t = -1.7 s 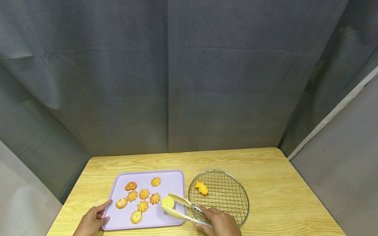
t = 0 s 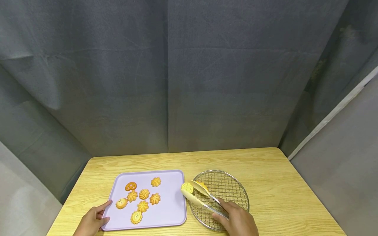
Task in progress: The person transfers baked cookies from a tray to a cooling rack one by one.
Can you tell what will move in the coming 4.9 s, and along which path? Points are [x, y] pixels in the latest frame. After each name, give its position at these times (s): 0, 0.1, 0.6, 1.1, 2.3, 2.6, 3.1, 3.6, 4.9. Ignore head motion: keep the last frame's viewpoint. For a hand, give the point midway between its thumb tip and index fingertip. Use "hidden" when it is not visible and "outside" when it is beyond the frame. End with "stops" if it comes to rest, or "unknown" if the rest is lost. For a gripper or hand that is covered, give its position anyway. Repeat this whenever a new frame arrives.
metal tongs with cream tips: [207, 201] [208, 200] [217, 195] [224, 191] [228, 192] [228, 192] [227, 191] [221, 191] [207, 195]
round yellow patterned cookie: [187, 188] [189, 188] [198, 181] [206, 178] [210, 180] stops
right hand: [219, 204] [220, 203] [228, 198] [235, 195] [238, 195] [238, 195] [237, 194] [232, 193] [218, 197]

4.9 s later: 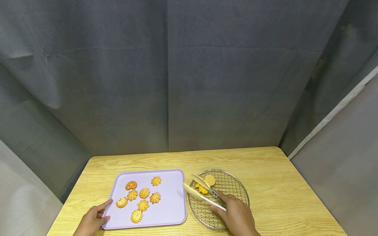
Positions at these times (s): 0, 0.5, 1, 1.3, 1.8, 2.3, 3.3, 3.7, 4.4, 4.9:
metal tongs with cream tips: [207, 194] [200, 197] [196, 199] [193, 201] [187, 202] [182, 204] [176, 202] stops
right hand: [218, 196] [213, 199] [208, 201] [205, 203] [200, 204] [196, 205] [188, 201] stops

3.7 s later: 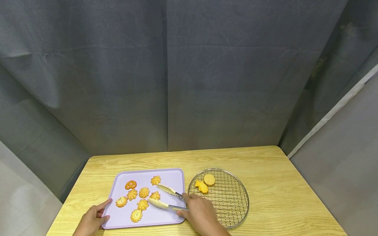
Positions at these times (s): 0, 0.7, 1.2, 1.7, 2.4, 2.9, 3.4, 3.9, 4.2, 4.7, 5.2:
metal tongs with cream tips: [173, 201] [172, 200] [173, 200] [175, 201] [179, 203] [184, 204] [187, 204] [191, 204] [195, 204] [203, 205] [211, 205]
browned star-shaped cookie: [155, 197] [155, 196] [155, 195] [158, 196] [160, 197] [165, 197] [168, 196] [172, 196] [176, 196] [184, 195] [191, 195]
right hand: [185, 201] [185, 201] [186, 201] [188, 202] [192, 204] [197, 205] [201, 205] [204, 207] [208, 207] [215, 208] [222, 208]

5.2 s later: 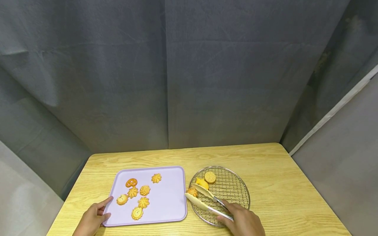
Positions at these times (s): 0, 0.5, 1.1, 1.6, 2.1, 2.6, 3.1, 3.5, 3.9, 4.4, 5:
metal tongs with cream tips: [211, 203] [215, 205] [216, 206] [215, 205] [209, 203] [205, 201] [205, 199] [202, 197] [199, 195] [192, 191] [187, 188]
right hand: [223, 206] [227, 207] [228, 208] [226, 206] [221, 205] [219, 204] [218, 202] [214, 200] [210, 197] [206, 193] [201, 190]

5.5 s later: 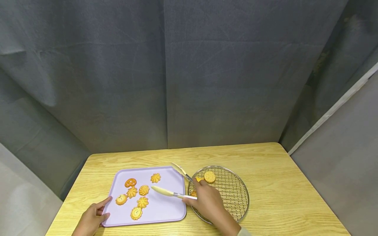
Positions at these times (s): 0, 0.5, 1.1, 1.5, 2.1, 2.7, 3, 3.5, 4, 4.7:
metal tongs with cream tips: [181, 186] [176, 184] [173, 184] [171, 183] [172, 181] [173, 182] [173, 183] [176, 184] [178, 185] [183, 188]
golden star-shaped cookie: [155, 178] [155, 178] [155, 178] [155, 178] [157, 176] [157, 177] [157, 177] [159, 178] [160, 179] [164, 181]
right hand: [193, 186] [188, 184] [184, 183] [183, 182] [183, 182] [185, 183] [185, 184] [188, 185] [190, 186] [195, 189]

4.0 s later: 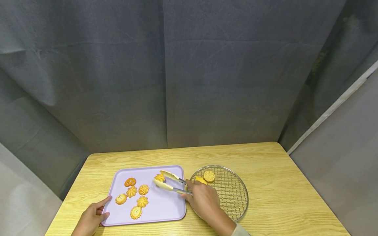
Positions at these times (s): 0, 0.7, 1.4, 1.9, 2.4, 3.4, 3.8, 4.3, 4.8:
metal tongs with cream tips: [177, 185] [182, 187] [191, 190] [198, 192] [208, 192] [226, 190] [234, 189] [239, 189] [239, 188]
golden star-shaped cookie: [160, 178] [164, 180] [173, 181] [180, 183] [189, 180] [208, 176] [216, 175] [222, 175] [221, 178]
right hand: [189, 185] [194, 188] [204, 192] [211, 194] [220, 195] [238, 193] [244, 193] [248, 194] [248, 193]

